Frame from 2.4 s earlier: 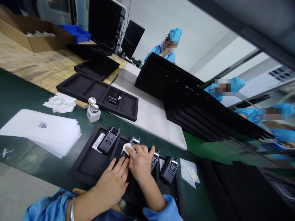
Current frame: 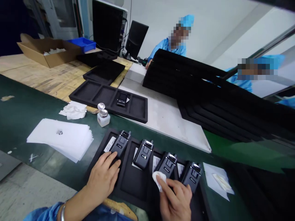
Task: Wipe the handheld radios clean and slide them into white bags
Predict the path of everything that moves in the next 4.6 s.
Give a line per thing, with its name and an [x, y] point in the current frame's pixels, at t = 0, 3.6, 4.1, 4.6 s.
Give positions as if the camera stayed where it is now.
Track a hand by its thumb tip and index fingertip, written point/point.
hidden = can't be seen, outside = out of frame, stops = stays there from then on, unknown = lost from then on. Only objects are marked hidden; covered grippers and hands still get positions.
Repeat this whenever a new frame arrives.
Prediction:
black handheld radio: [120, 145] [124, 142] [126, 162] [129, 160]
left hand: [116, 167]/[122, 160] [122, 152]/[119, 130] [120, 167]/[114, 153] [126, 175]/[124, 141]

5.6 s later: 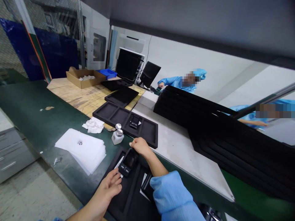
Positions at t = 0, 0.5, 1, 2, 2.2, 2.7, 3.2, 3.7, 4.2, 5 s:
black handheld radio: [128, 162] [130, 156] stops
black handheld radio: [148, 185] [148, 185] [153, 175] [158, 190] [154, 181] [155, 176] stops
black handheld radio: [177, 205] [177, 205] [177, 205] [177, 205] [177, 205] [177, 205] [191, 210] outside outside [175, 188]
left hand: [120, 183]/[118, 169] [124, 187]/[124, 174] [156, 192]/[158, 167] [153, 194]/[155, 199] [152, 200]/[148, 195] [164, 215]/[166, 206] [185, 220]/[178, 180] outside/[197, 211] outside/[178, 207] outside
right hand: [129, 142]/[133, 146] [164, 153]/[161, 156] outside [163, 167]/[167, 173] [152, 158]/[158, 162] [210, 199]/[203, 202] outside outside outside/[208, 217] [179, 189]/[194, 193]

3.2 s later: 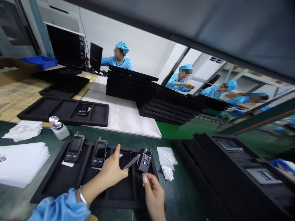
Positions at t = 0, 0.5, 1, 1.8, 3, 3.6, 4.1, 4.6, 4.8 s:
black handheld radio: [129, 160] [134, 183] [137, 164] [119, 152] stops
black handheld radio: [145, 161] [145, 161] [145, 161] [145, 161] [138, 192] [143, 198] [146, 158] [141, 154] [143, 154]
left hand: [124, 169]/[119, 145] [124, 195]/[119, 159] [112, 184]/[112, 164] [105, 188]/[110, 181] [135, 210]/[140, 172] [139, 174]/[141, 170] [144, 144]/[139, 145] [142, 141]/[139, 142] [143, 140]/[140, 140]
right hand: [144, 177]/[143, 175] [142, 204]/[133, 166] [133, 166]/[133, 158] [121, 150]/[132, 147] [136, 203]/[151, 183] [154, 217]/[138, 181] [150, 169]/[151, 158] [140, 165]/[148, 158] [140, 164]/[148, 159]

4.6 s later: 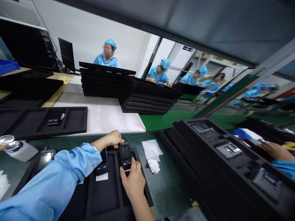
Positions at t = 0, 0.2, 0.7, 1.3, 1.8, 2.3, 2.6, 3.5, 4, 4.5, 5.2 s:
small white wiping cloth: [153, 166] [153, 166] [153, 166] [153, 165] [127, 164] [124, 145] [127, 146] [104, 161] [98, 150] [97, 158] [104, 167]
left hand: [125, 142]/[122, 143] [125, 140]/[122, 141] [124, 188]/[130, 174] [130, 193]/[131, 174] [130, 193]/[130, 175] [129, 193]/[130, 175] [129, 194]/[130, 175] [111, 200]/[107, 178] [108, 196]/[107, 180] [108, 196]/[107, 179] [96, 203]/[100, 185]
right hand: [125, 167]/[132, 158] [125, 167]/[132, 159] [135, 177]/[136, 164] [155, 167]/[152, 165] [133, 157]/[125, 156] [131, 152]/[123, 152] [135, 152]/[127, 152] [106, 158]/[97, 160] [101, 155]/[93, 156] [100, 157]/[94, 159] [108, 164]/[96, 166]

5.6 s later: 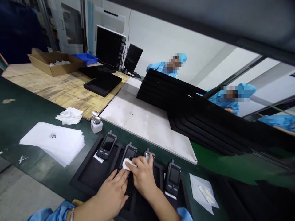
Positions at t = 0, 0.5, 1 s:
small white wiping cloth: [127, 164] [134, 150] [125, 150]
left hand: [129, 195]/[129, 177] [127, 193]/[128, 177] [111, 179]/[117, 168]
right hand: [132, 163]/[124, 159] [139, 153]/[131, 150] [132, 153]/[123, 149]

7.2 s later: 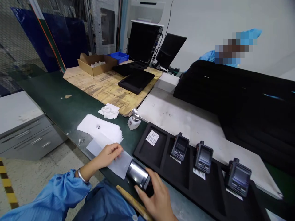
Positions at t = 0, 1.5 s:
black handheld radio: [140, 177] [130, 167]
left hand: [122, 149]/[122, 154] [138, 180]/[133, 146]
right hand: [138, 187]/[144, 171] [139, 165]/[137, 166]

